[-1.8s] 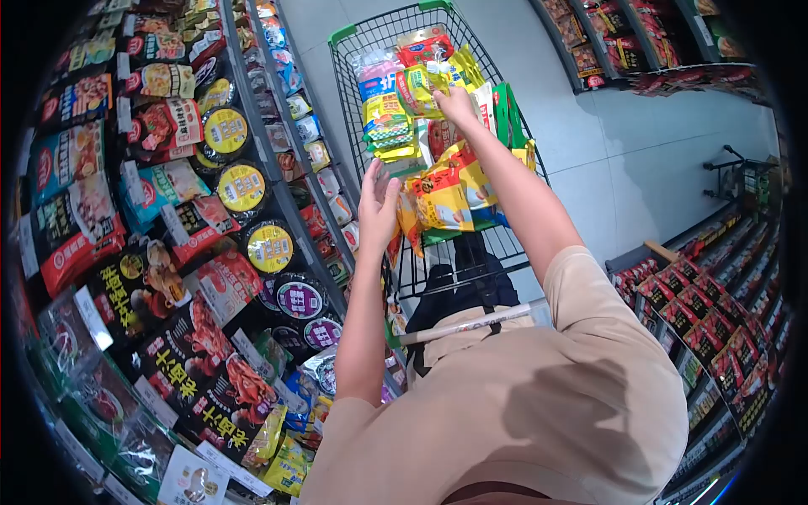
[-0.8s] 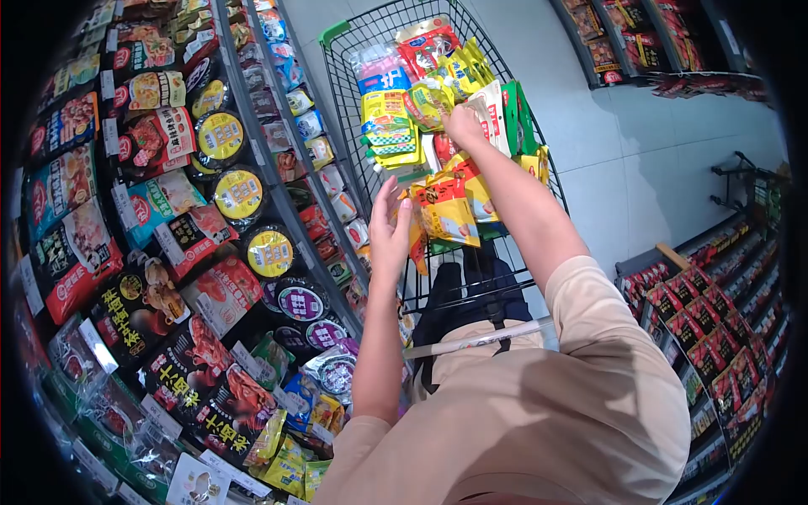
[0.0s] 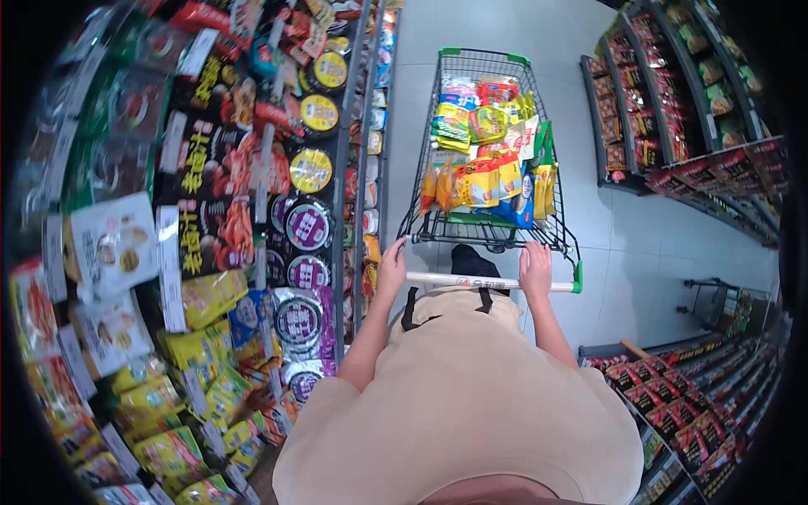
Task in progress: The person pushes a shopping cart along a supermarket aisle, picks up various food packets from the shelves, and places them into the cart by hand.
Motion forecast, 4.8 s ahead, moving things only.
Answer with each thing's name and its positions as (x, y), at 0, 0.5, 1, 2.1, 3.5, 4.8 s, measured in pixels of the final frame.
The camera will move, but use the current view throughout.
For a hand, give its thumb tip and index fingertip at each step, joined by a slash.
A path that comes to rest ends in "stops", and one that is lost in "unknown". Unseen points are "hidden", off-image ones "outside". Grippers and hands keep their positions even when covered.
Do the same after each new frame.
wire shopping cart with green trim: (490, 162) (484, 166) (486, 148) (491, 125) (461, 157) (447, 205)
left hand: (402, 252)/(401, 238) (403, 250)/(403, 236) (402, 230)/(402, 218) (422, 223)/(421, 200) (393, 259)/(387, 243) (369, 299)/(363, 284)
right hand: (524, 252)/(525, 246) (528, 253)/(528, 243) (528, 240)/(529, 228) (543, 206)/(542, 192) (515, 245)/(513, 230) (490, 298)/(490, 282)

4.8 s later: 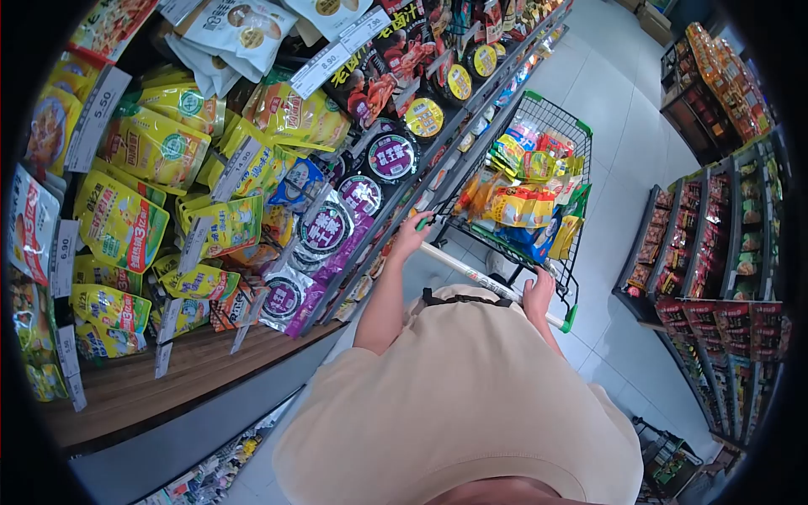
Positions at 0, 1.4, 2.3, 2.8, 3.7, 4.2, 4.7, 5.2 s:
wire shopping cart with green trim: (524, 196) (527, 198) (526, 196) (531, 193) (529, 193) (537, 199) stops
left hand: (430, 228)/(431, 212) (437, 231)/(451, 213) (436, 229)/(448, 214) stops
right hand: (531, 281)/(536, 268) (540, 276)/(544, 263) (540, 276)/(545, 263) (540, 274)/(545, 261) (534, 275)/(539, 262) (533, 277)/(539, 262) (551, 286)/(556, 274) (555, 282)/(559, 272)

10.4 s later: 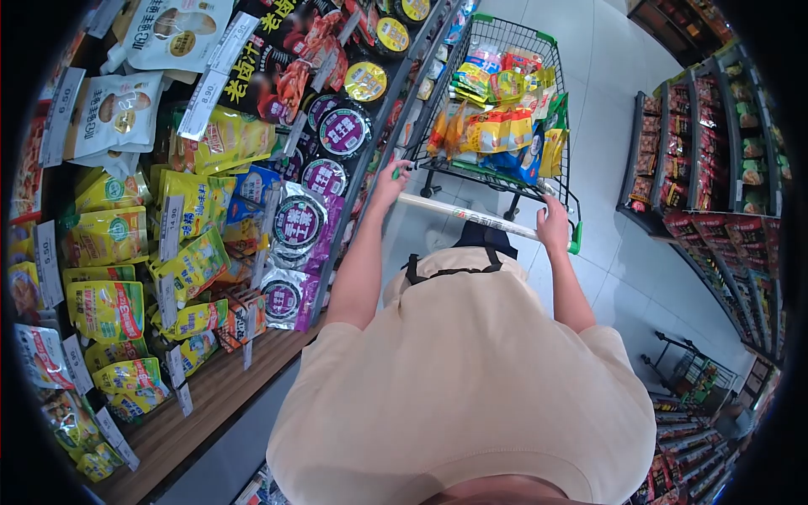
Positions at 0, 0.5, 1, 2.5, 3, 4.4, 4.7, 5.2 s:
wire shopping cart with green trim: (501, 120) (509, 108) (514, 99) (508, 106) (508, 107) (509, 104) (508, 103) (514, 99)
left hand: (405, 180)/(411, 165) (406, 164)/(412, 149) (423, 159)/(421, 149) (422, 175)/(427, 161) (421, 179)/(415, 159) (421, 172)/(417, 172) (420, 172)/(417, 173) (418, 166)/(411, 166)
right hand: (544, 211)/(545, 197) (548, 197)/(549, 183) (559, 189)/(559, 175) stops

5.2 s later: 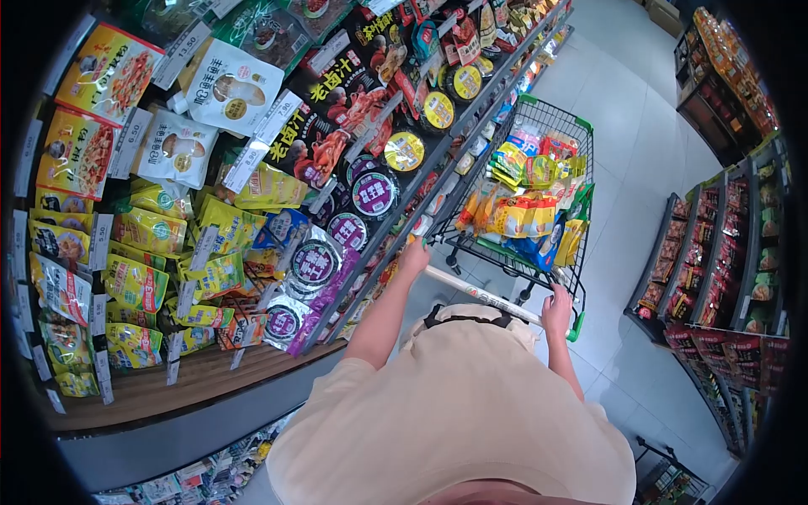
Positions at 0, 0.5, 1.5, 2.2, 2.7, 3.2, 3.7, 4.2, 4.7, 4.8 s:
wire shopping cart with green trim: (526, 202) (535, 198) (541, 192) (548, 188) (552, 181) (553, 168) (555, 159) (563, 154) (568, 150) (568, 150)
left hand: (426, 247)/(421, 245) (439, 239)/(432, 238) (454, 222)/(442, 220) (457, 214)/(447, 213) (461, 209)/(452, 205) (465, 196)/(462, 193) (473, 183)/(469, 181) (484, 176)/(478, 173) (493, 173)/(485, 168) (494, 173)/(485, 168)
right hand: (551, 299)/(554, 286) (555, 294)/(558, 282) (562, 283)/(566, 271) (563, 278)/(567, 266) (568, 273)/(571, 260) (574, 262)/(576, 250) (579, 250)/(581, 238) (584, 243)/(587, 230) (591, 241)/(593, 229) (591, 241)/(594, 229)

